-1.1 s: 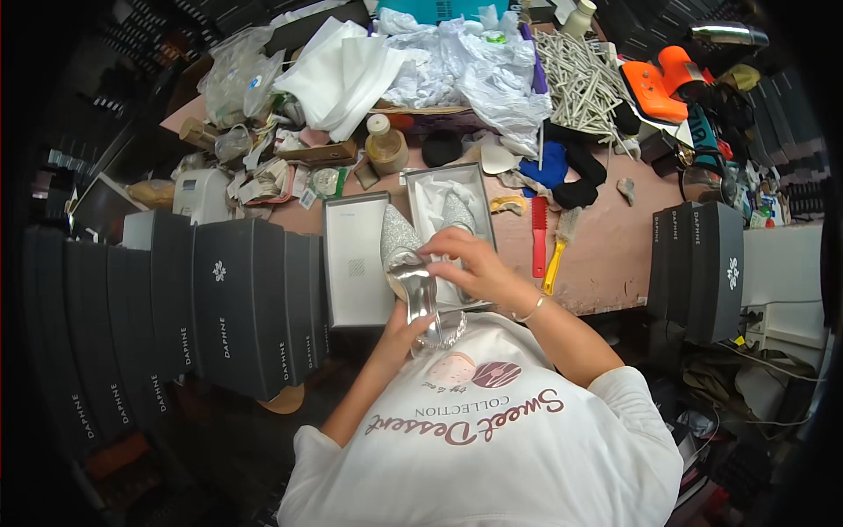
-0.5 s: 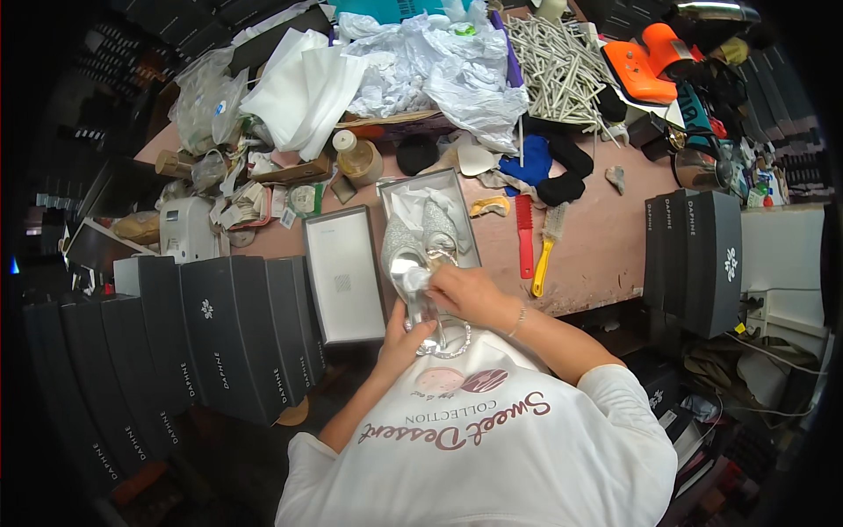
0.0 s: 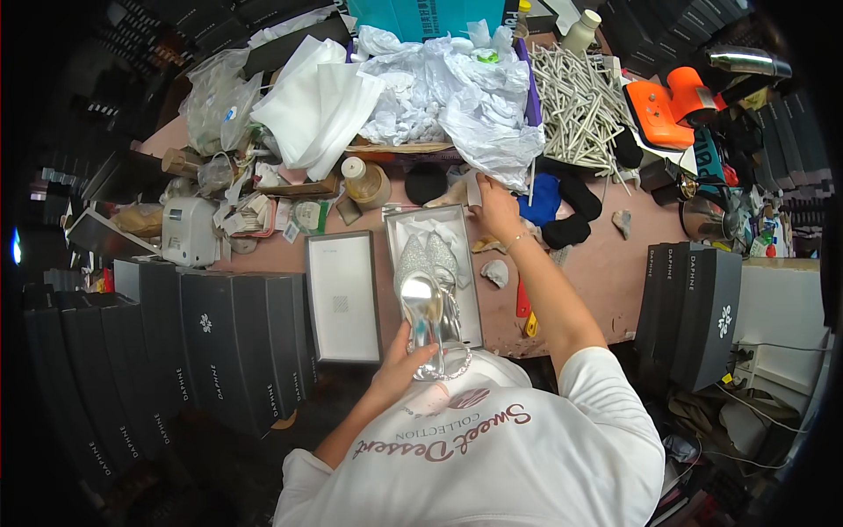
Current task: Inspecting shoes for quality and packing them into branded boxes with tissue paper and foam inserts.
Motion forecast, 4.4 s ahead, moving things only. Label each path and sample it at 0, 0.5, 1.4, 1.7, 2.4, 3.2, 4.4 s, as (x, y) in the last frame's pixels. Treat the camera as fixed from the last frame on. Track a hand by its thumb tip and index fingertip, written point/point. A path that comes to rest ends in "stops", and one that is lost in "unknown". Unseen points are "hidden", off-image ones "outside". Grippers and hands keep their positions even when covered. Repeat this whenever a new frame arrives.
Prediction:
silver glitter high-heeled shoe: (420, 300) (418, 300) (404, 309) (402, 318) (406, 309) (405, 309) (352, 287)
white foam toe insert: (472, 188) (414, 319) (403, 318) (398, 318) (400, 300) (401, 301) hidden
crumpled tissue paper wad: (495, 273) (495, 273) (495, 273) (495, 273) (412, 315) hidden hidden
left hand: (432, 346)/(427, 318) (432, 354)/(428, 322) (428, 370)/(418, 331) (419, 373)/(409, 335) (419, 361)/(410, 324) (421, 371)/(410, 330) (381, 312)/(337, 298)
right hand: (478, 199)/(482, 185) (452, 317)/(447, 310) (419, 331)/(416, 322) (412, 323)/(414, 315) (420, 325)/(417, 301) (408, 322)/(413, 267) (446, 307)/(462, 275)

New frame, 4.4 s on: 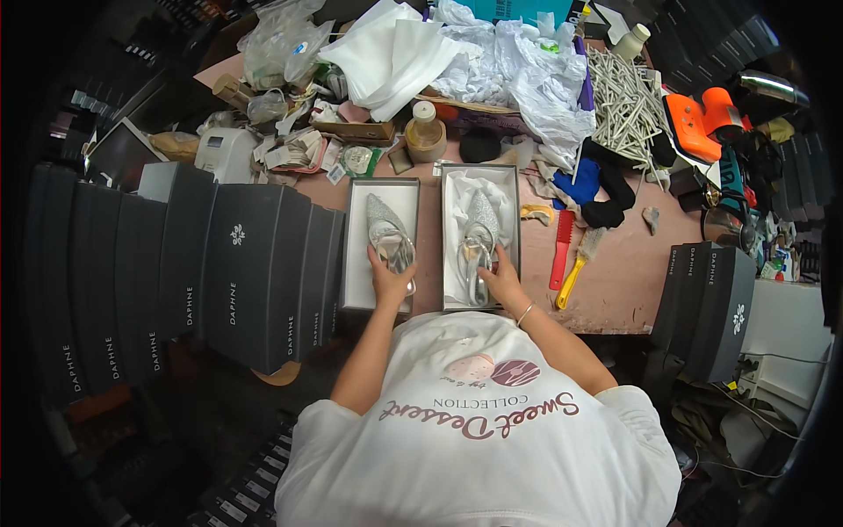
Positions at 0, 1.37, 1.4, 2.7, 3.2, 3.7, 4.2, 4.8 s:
silver glitter high-heeled shoe: (390, 237) (435, 242) (435, 240) (440, 240) (419, 237) (403, 253) (388, 268) (388, 268)
silver glitter high-heeled shoe: (479, 240) (488, 247) (487, 246) (513, 242) (494, 238) (444, 252) (442, 279) (415, 246)
yellowish cleaning cloth: (536, 212) (536, 212) (536, 212) (536, 212) (536, 212) (536, 212) (525, 185) (455, 182)
left hand: (416, 267)/(371, 248) (449, 309)/(406, 253) (449, 306)/(408, 251) (429, 275)/(468, 265) (401, 270)/(420, 249) (416, 199)/(452, 193) (429, 237)/(463, 237) (384, 213)/(424, 194)
right hand: (481, 271)/(500, 243) (500, 286)/(494, 268) (498, 283)/(494, 266) (521, 261)/(485, 275) (506, 258)/(475, 272) (481, 276)/(475, 267) (529, 184)/(520, 179) (457, 196)/(456, 181)

